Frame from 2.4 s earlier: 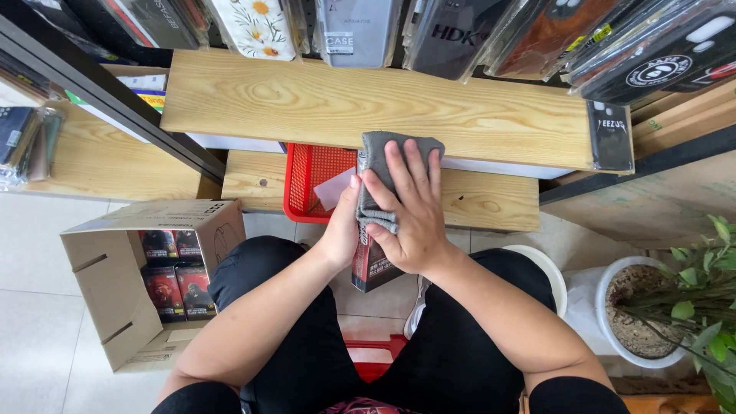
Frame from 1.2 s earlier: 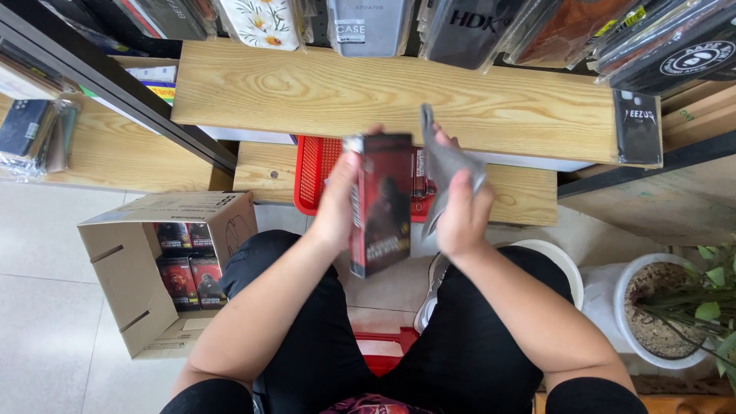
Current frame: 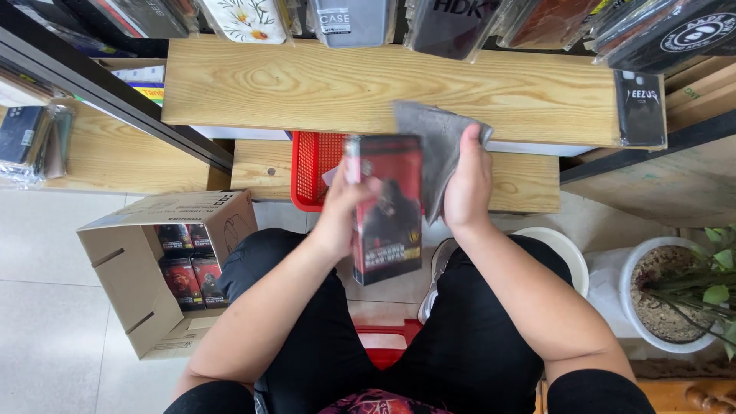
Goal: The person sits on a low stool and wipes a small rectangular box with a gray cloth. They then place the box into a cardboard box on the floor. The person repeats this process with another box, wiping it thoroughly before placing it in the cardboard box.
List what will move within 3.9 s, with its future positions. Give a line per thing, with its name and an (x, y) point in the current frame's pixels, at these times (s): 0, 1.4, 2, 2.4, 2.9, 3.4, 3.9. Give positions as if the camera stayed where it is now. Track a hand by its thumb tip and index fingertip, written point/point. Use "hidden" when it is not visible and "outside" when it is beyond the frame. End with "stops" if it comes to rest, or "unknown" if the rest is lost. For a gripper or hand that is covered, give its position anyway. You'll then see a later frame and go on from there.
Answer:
red and black tempered glass box: (388, 207) (373, 188) (297, 142) (344, 170) (352, 169) (338, 164) (392, 208)
gray cloth: (437, 149) (406, 159) (361, 209) (378, 190) (423, 183) (380, 191) (436, 163)
left hand: (381, 187)/(375, 157) (367, 155)/(350, 111) (262, 125)/(273, 107) (336, 147)/(314, 107) (328, 137)/(317, 111) (318, 140)/(290, 105) (383, 176)/(361, 128)
right hand: (486, 140)/(456, 137) (399, 200)/(396, 134) (367, 260)/(349, 201) (379, 234)/(366, 176) (447, 200)/(416, 141) (386, 219)/(369, 173) (448, 185)/(433, 130)

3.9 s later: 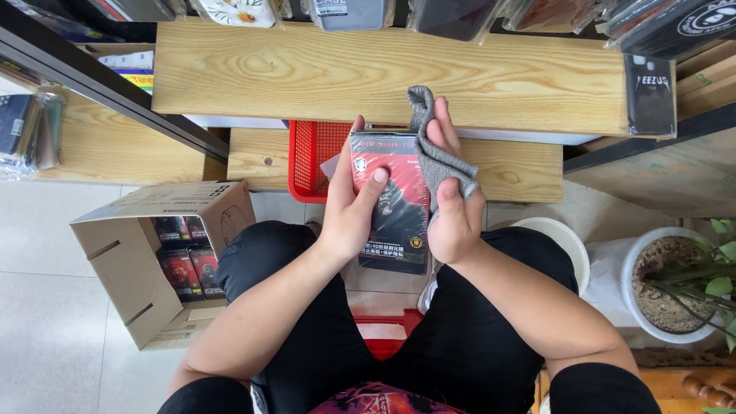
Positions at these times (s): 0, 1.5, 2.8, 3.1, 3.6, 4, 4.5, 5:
red and black tempered glass box: (391, 201) (358, 214) (361, 181) (376, 228) (384, 207) (386, 219) (395, 214) (387, 218)
gray cloth: (437, 155) (388, 173) (360, 204) (397, 163) (435, 154) (423, 174) (432, 162) (424, 170)
left hand: (382, 168)/(359, 118) (334, 145)/(383, 147) (318, 142)/(356, 104) (367, 174)/(392, 140) (350, 181)/(379, 124) (392, 230)/(377, 141) (400, 240)/(352, 119) (402, 239)/(366, 125)
right hand: (449, 179)/(435, 120) (355, 251)/(338, 192) (332, 272)/(323, 210) (372, 219)/(373, 151) (452, 140)/(422, 112) (449, 204)/(402, 153) (455, 187)/(408, 144) (442, 212)/(401, 165)

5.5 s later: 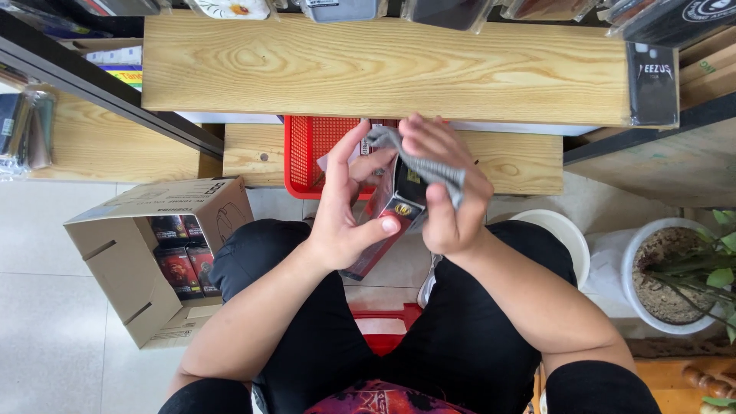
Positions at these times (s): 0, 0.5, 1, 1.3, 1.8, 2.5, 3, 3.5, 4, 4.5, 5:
red and black tempered glass box: (388, 213) (387, 213) (385, 214) (395, 207) (387, 219) (381, 220) (371, 208) (337, 170) (359, 184) (357, 179) (387, 233)
gray cloth: (423, 164) (423, 159) (418, 172) (439, 144) (422, 169) (416, 188) (431, 154) (353, 213) (363, 202) (360, 205) (403, 161)
left hand: (397, 228)/(361, 122) (396, 232)/(357, 121) (401, 244)/(363, 127) (401, 243)/(362, 126) (402, 248)/(362, 128) (395, 228)/(365, 124) (335, 188)/(373, 124) (279, 140)/(315, 98) (316, 150)/(354, 109) (312, 150)/(348, 117) (380, 186)/(403, 152)
right hand: (436, 189)/(402, 142) (443, 180)/(399, 141) (441, 206)/(394, 169) (466, 134)/(418, 120) (450, 202)/(398, 162) (438, 235)/(390, 185) (467, 131)/(422, 108) (323, 286)/(299, 231) (331, 289)/(304, 234) (341, 272)/(311, 221) (415, 157)/(392, 112)

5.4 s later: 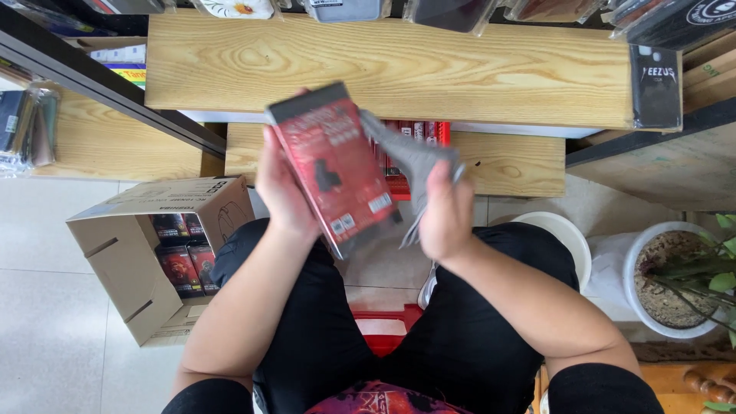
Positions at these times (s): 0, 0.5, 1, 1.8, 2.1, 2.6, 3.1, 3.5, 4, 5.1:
red and black tempered glass box: (336, 169) (346, 187) (375, 196) (327, 168) (358, 186) (317, 162) (286, 144) (326, 166) (370, 195) (267, 132)
gray cloth: (416, 167) (380, 162) (414, 145) (376, 180) (396, 157) (368, 174) (364, 190) (376, 177) (413, 152) (373, 189)
left hand: (270, 125)/(310, 89) (284, 140)/(325, 99) (326, 148)/(349, 112) (302, 128)/(302, 104) (344, 171)/(331, 104) (286, 129)/(285, 95) (243, 117)/(263, 112) (300, 134)/(293, 83) (356, 180)/(354, 115) (210, 126)/(231, 92)
right hand: (430, 158)/(367, 128) (394, 202)/(369, 153) (428, 172)/(404, 123) (382, 224)/(364, 170) (408, 198)/(386, 137) (377, 220)/(354, 164) (380, 228)/(349, 179) (386, 216)/(358, 164) (419, 196)/(402, 129) (389, 207)/(361, 161)

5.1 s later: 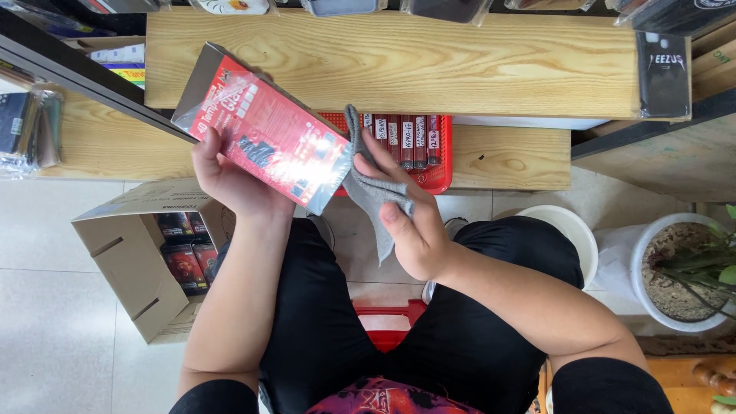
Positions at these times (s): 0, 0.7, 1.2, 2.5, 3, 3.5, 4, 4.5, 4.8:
red and black tempered glass box: (265, 130) (278, 133) (345, 162) (329, 158) (314, 150) (367, 202) (366, 179) (361, 174) (381, 216)
gray cloth: (370, 186) (343, 205) (366, 190) (345, 226) (336, 207) (368, 162) (435, 127) (355, 174) (389, 136)
left hand: (207, 124)/(229, 91) (219, 129)/(278, 85) (309, 149)/(356, 129) (274, 114)/(336, 108) (258, 123)/(316, 108) (339, 146)/(386, 143) (339, 129)/(382, 142) (327, 130)/(378, 137) (377, 166)/(405, 165)
right hand: (387, 203)/(358, 158) (331, 273)/(301, 224) (347, 226)/(333, 175) (321, 295)/(293, 249) (324, 255)/(307, 201) (360, 210)/(342, 151) (436, 116)/(408, 96) (334, 266)/(322, 190) (391, 185)/(385, 112)

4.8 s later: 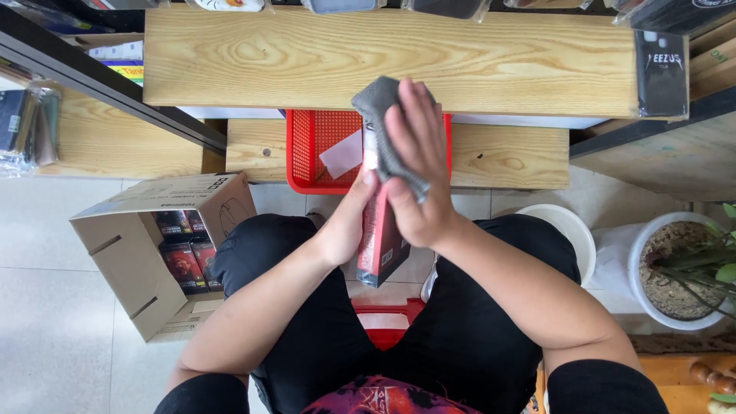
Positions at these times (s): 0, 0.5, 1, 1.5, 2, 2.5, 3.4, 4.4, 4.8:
red and black tempered glass box: (381, 213) (347, 180) (363, 206) (325, 162) (363, 213) (338, 163) (288, 146) (344, 170) (333, 165)
gray cloth: (389, 132) (420, 148) (365, 166) (327, 234) (376, 161) (335, 219) (326, 230) (392, 164) (348, 201)
left hand: (377, 162)/(404, 162) (326, 148)/(338, 103) (362, 154)/(351, 113) (300, 115)/(307, 95) (366, 151)/(361, 120) (310, 122)/(327, 104) (246, 107)/(256, 90) (314, 126)/(302, 96) (310, 134)/(297, 97)
right hand: (391, 181)/(385, 108) (445, 189)/(380, 105) (372, 222)/(345, 168) (342, 310)/(302, 254) (374, 229)/(352, 171) (350, 282)/(315, 230) (326, 284)/(315, 232) (410, 208)/(394, 153) (344, 248)/(337, 194)

